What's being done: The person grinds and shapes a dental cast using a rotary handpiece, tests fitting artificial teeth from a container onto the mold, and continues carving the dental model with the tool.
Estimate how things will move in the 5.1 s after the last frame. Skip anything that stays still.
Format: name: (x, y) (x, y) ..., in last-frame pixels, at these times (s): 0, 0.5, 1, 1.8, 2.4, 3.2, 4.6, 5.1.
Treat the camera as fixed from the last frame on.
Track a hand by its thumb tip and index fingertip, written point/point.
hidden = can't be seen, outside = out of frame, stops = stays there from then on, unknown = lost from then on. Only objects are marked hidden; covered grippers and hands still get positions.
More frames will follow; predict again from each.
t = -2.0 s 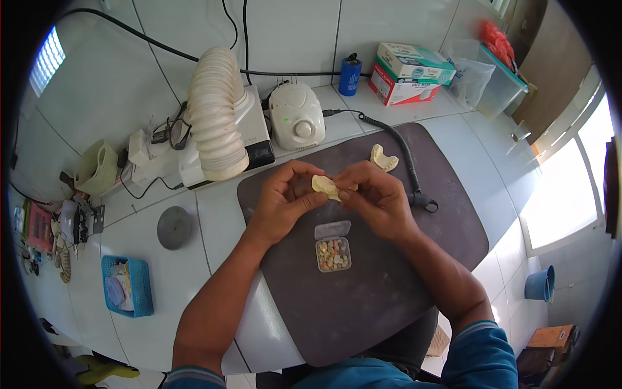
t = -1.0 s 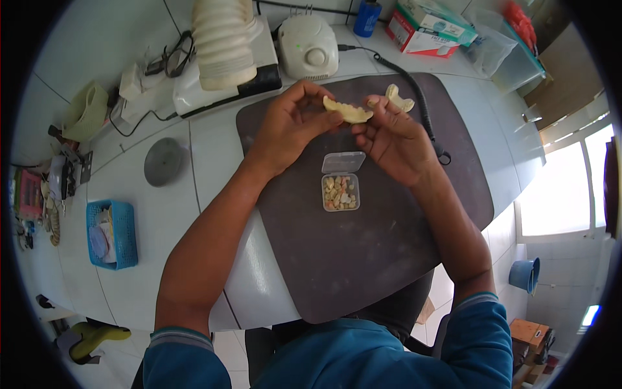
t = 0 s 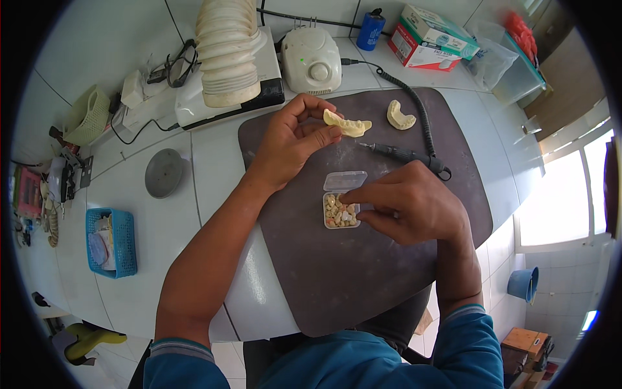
yellow dental cast: (347, 124) (343, 124) (340, 119) (340, 118) (342, 120) (332, 115) (325, 124) (323, 133)
small clear box of artificial teeth: (341, 210) (341, 210) (341, 210) (340, 207) (341, 208) (365, 89) stops
black rotary handpiece: (403, 155) (403, 155) (403, 155) (403, 155) (403, 155) (403, 155) (376, 141) (372, 143)
left hand: (337, 130)/(332, 111) (334, 130)/(329, 109) (332, 126)/(327, 107) (330, 121)/(328, 104) (331, 124)/(328, 107) (323, 114)/(320, 100) (335, 151)/(324, 96) (342, 167)/(330, 105)
right hand: (367, 211)/(352, 200) (246, 247)/(240, 195) (228, 261)/(227, 225) (343, 229)/(333, 217) (340, 229)/(333, 217) (355, 96)/(367, 86) (372, 152)/(373, 140) (368, 153)/(370, 141)

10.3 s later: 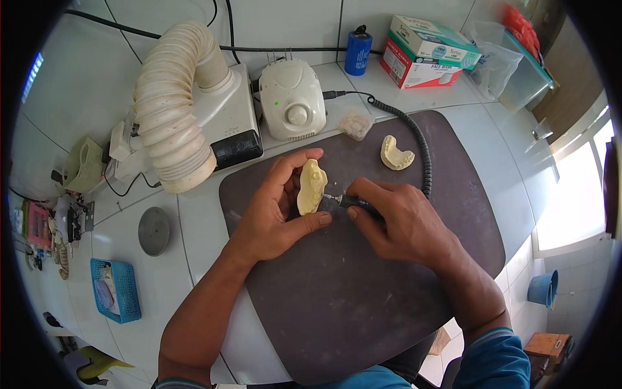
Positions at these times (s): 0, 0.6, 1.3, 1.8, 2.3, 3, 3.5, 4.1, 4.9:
left hand: (331, 224)/(319, 153) (332, 223)/(319, 153) (331, 225)/(319, 154) (331, 225)/(319, 155) (332, 225)/(320, 156) (331, 225)/(320, 156) (325, 223)/(325, 157) (320, 223)/(329, 160) (308, 219)/(329, 161)

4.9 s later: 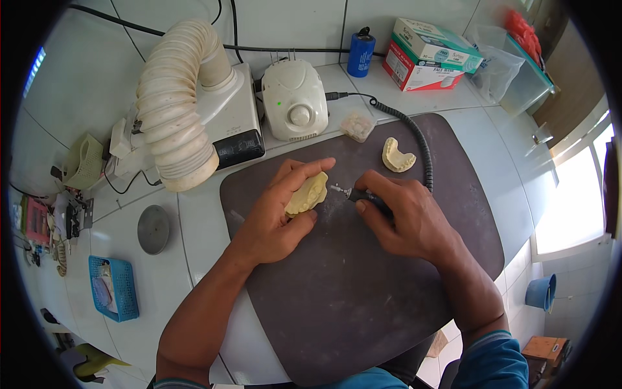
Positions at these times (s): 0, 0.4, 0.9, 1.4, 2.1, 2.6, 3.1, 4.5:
left hand: (309, 220)/(331, 162) (307, 221)/(336, 168) (306, 221)/(336, 170) (309, 221)/(335, 171) (309, 222)/(332, 173) (311, 221)/(330, 172) (332, 219)/(324, 166) (340, 220)/(322, 170)

